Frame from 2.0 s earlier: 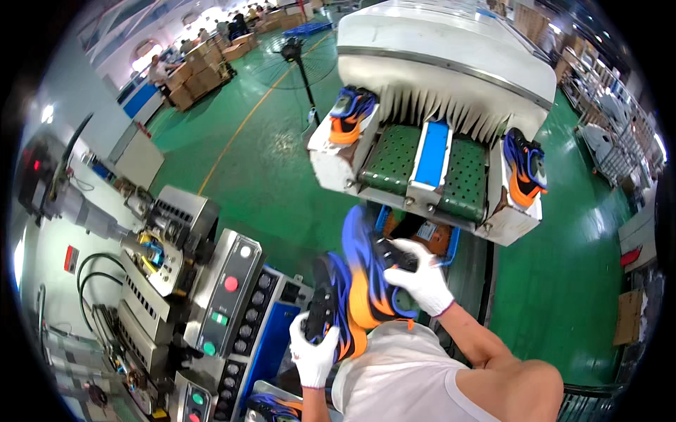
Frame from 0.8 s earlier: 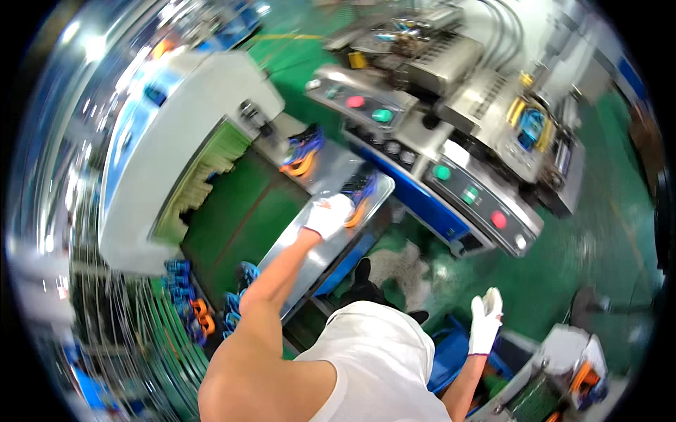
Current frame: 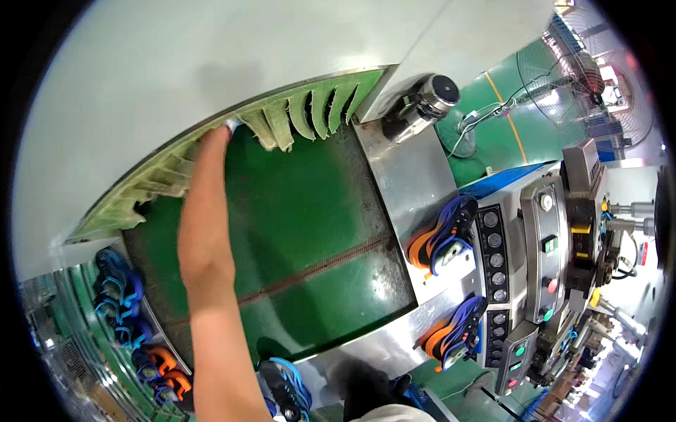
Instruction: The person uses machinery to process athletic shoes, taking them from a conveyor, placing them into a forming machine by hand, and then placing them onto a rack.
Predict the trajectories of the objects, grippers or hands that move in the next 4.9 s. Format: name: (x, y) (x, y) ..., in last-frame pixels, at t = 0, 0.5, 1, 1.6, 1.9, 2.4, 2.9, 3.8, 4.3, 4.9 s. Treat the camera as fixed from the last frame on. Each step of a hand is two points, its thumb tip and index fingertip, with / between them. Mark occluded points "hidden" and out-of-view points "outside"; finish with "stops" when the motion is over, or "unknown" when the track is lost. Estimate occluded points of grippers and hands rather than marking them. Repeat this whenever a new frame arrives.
black and blue sneaker: (238, 127) (266, 164) (456, 396) (525, 413) (502, 420) (554, 385) (555, 325) (577, 344) stops
black and blue sneaker: (573, 347) (573, 347) (573, 347) (573, 347) (561, 328) (569, 354) (408, 374) (318, 362) (313, 378) (313, 378)
left hand: (244, 109)/(234, 98) (280, 158)/(258, 143) (423, 387)/(428, 369) (566, 362)/(575, 346) (561, 332)/(569, 316) (565, 357)/(572, 339) (405, 380)/(392, 365) (331, 377)/(304, 368) (305, 250)/(306, 229) (243, 111)/(229, 107)
right hand: outside (457, 416)/(459, 413) (441, 399)/(472, 364) (502, 420)/(508, 407) outside (539, 393)/(541, 389) (557, 318)/(554, 319) (493, 351)/(516, 335) (470, 375)/(489, 361) (470, 415)/(474, 415)

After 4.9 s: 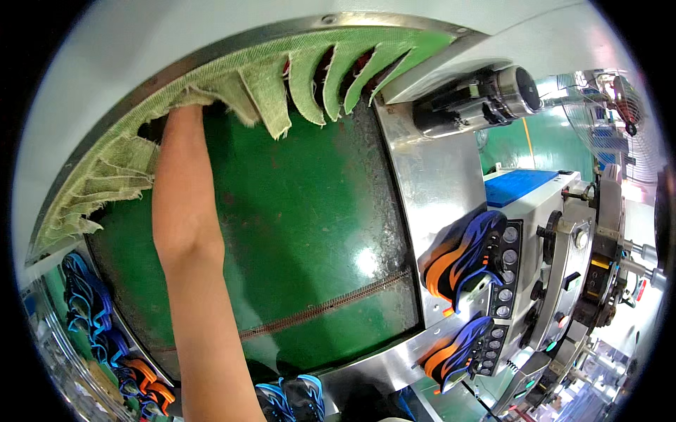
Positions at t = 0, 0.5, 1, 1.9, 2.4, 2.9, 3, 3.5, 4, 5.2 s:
black, purple and orange sneaker: (465, 260) (465, 260) (465, 260) (465, 260) (465, 260) (465, 260) (465, 260) (465, 260) (465, 260) (453, 301)
black, purple and orange sneaker: (458, 352) (458, 352) (458, 352) (458, 352) (458, 352) (458, 352) (458, 352) (458, 352) (458, 352) (467, 337)
black and blue sneaker: hidden (271, 207) (478, 411) (535, 386) (603, 302) (571, 226) (572, 218) (596, 234) stops
black and blue sneaker: (615, 267) (615, 267) (615, 267) (592, 243) (613, 313) (381, 376) (383, 373) (395, 391) (392, 406) hidden
left hand: (222, 79)/(206, 74) (282, 232)/(248, 208) outside/(490, 412) (586, 238)/(593, 214) (591, 318)/(613, 287) (373, 384)/(349, 383) (378, 378)/(354, 381) (396, 383)/(385, 378) (374, 357)/(374, 365) (432, 326)/(436, 293)
right hand: outside (464, 398)/(479, 384) outside/(490, 390) (532, 408)/(536, 391) (598, 311)/(597, 305) (573, 214)/(567, 212) (572, 213)/(569, 215) (556, 315)/(576, 291) (488, 360)/(513, 335) (442, 345)/(448, 342)

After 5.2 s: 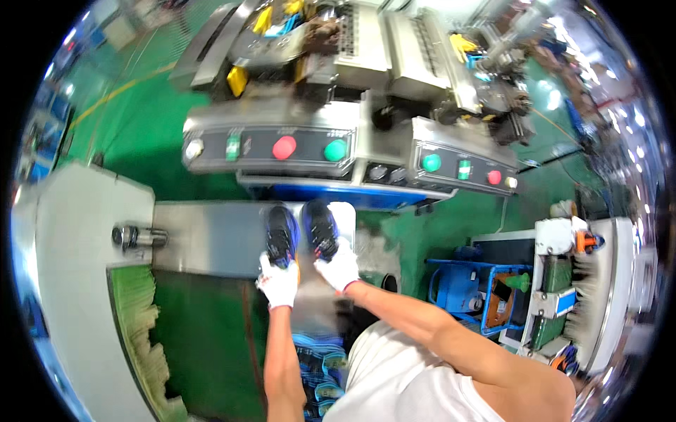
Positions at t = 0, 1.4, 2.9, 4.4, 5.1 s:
black, purple and orange sneaker: (280, 237) hidden (297, 261) (250, 250) (213, 261)
black, purple and orange sneaker: (320, 232) hidden (326, 248) (272, 232) (247, 218)
left hand: (291, 263)/(261, 254) (577, 243)/(584, 220) (278, 313)/(261, 308) (278, 265)/(249, 264) (163, 360)/(161, 366)
right hand: (317, 259)/(333, 243) (552, 371)/(556, 381) (407, 235)/(407, 208) (276, 248)/(291, 244) (263, 231)/(266, 215)

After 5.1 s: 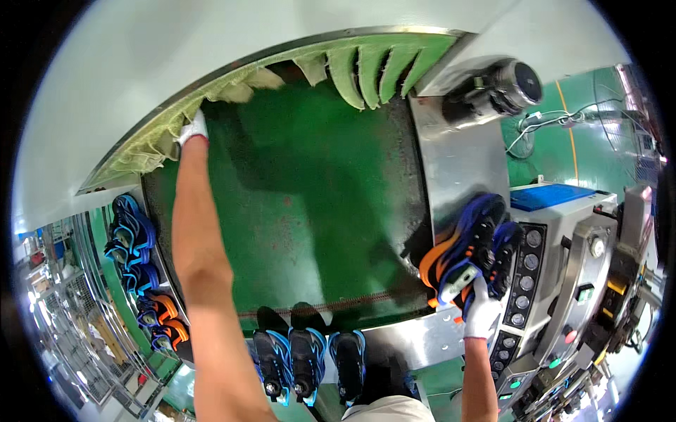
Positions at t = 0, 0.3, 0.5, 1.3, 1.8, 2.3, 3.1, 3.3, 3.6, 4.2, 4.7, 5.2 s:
black, purple and orange sneaker: (499, 266) (508, 269) (515, 267) (494, 262) (480, 266) stops
black and blue sneaker: (565, 380) (565, 380) (565, 380) (565, 380) (565, 380) (565, 380) (561, 408) (521, 401) (406, 356) (416, 347) (399, 334) (396, 340)
black and blue sneaker: hidden (191, 115) (189, 114) (271, 244) (509, 393) outside outside (566, 385) (569, 370) (566, 399) stops
left hand: (217, 110)/(205, 106) (187, 126)/(179, 126) (186, 131)/(180, 132) (242, 197)/(251, 213) (503, 389)/(501, 386) (555, 406)/(570, 390) (555, 406)/(570, 395) (510, 408)/(529, 395) (403, 358)/(402, 348) (411, 354)/(410, 342) (399, 363)/(388, 344) (336, 388)/(323, 382)
right hand: (480, 280)/(493, 276) (487, 289)/(491, 285) (497, 289)/(494, 289) (475, 271)/(486, 262) (453, 396)/(470, 373) outside outside (563, 374)/(562, 372) (566, 352)/(565, 353) (505, 366)/(530, 362) (395, 338)/(413, 318) (378, 348)/(416, 326)

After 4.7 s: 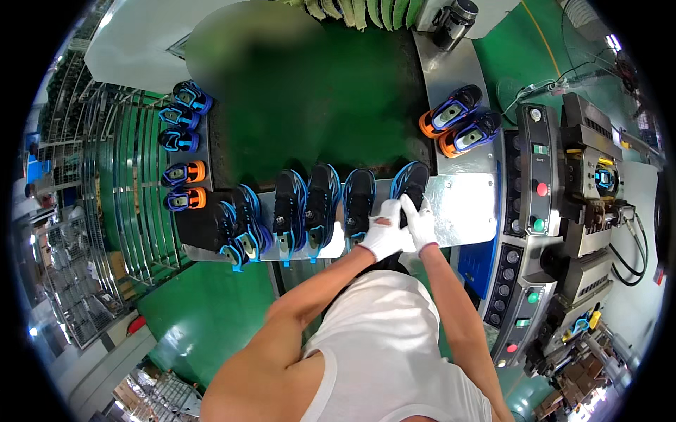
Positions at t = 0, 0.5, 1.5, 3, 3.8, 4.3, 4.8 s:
black and blue sneaker: (408, 192) (404, 203) (428, 415) hidden hidden hidden hidden
black and blue sneaker: (322, 208) (322, 208) (322, 208) (322, 208) (343, 203) (450, 392) outside
black and blue sneaker: (359, 206) (359, 206) (449, 393) hidden hidden outside outside
black and blue sneaker: (289, 214) (289, 214) hidden hidden (309, 183) (461, 378) outside
left hand: (408, 227)/(398, 203) (347, 243)/(336, 224) (441, 377)/(458, 385) (365, 200)/(363, 181) (311, 200)/(304, 171) (439, 350)/(468, 353) outside
right hand: (404, 198)/(419, 197) (388, 212)/(423, 198) outside (439, 321)/(462, 311) (354, 205)/(369, 185) (444, 389)/(451, 390) outside

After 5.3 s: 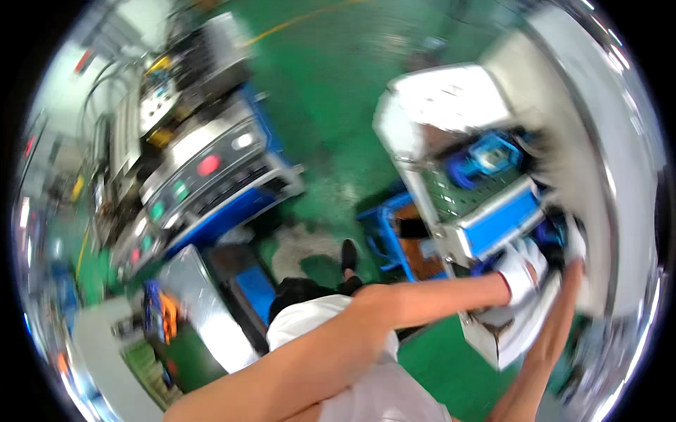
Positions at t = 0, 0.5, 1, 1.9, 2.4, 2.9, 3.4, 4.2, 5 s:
black and blue sneaker: (98, 194) (98, 194) (98, 194) (98, 194) (98, 194) (98, 194) (97, 190) (203, 314) (192, 308)
black and blue sneaker: hidden (170, 381) (170, 381) (173, 366) (158, 342) (123, 226) (138, 195) (107, 177) (119, 166)
left hand: (531, 270)/(529, 259) (247, 257)/(247, 248) (197, 361)/(191, 358) (181, 361)/(182, 369) (177, 348)/(167, 340) (90, 211)/(84, 208) (91, 188)/(85, 190) (210, 319)/(197, 324) (199, 315)/(188, 316)
right hand: (567, 215)/(562, 213) (321, 210)/(324, 188) (241, 261)/(241, 250) (217, 277)/(218, 264) (175, 346)/(165, 336) (138, 219)/(143, 208) (154, 198)/(158, 181) (111, 171)/(114, 161) (115, 166)/(119, 153)

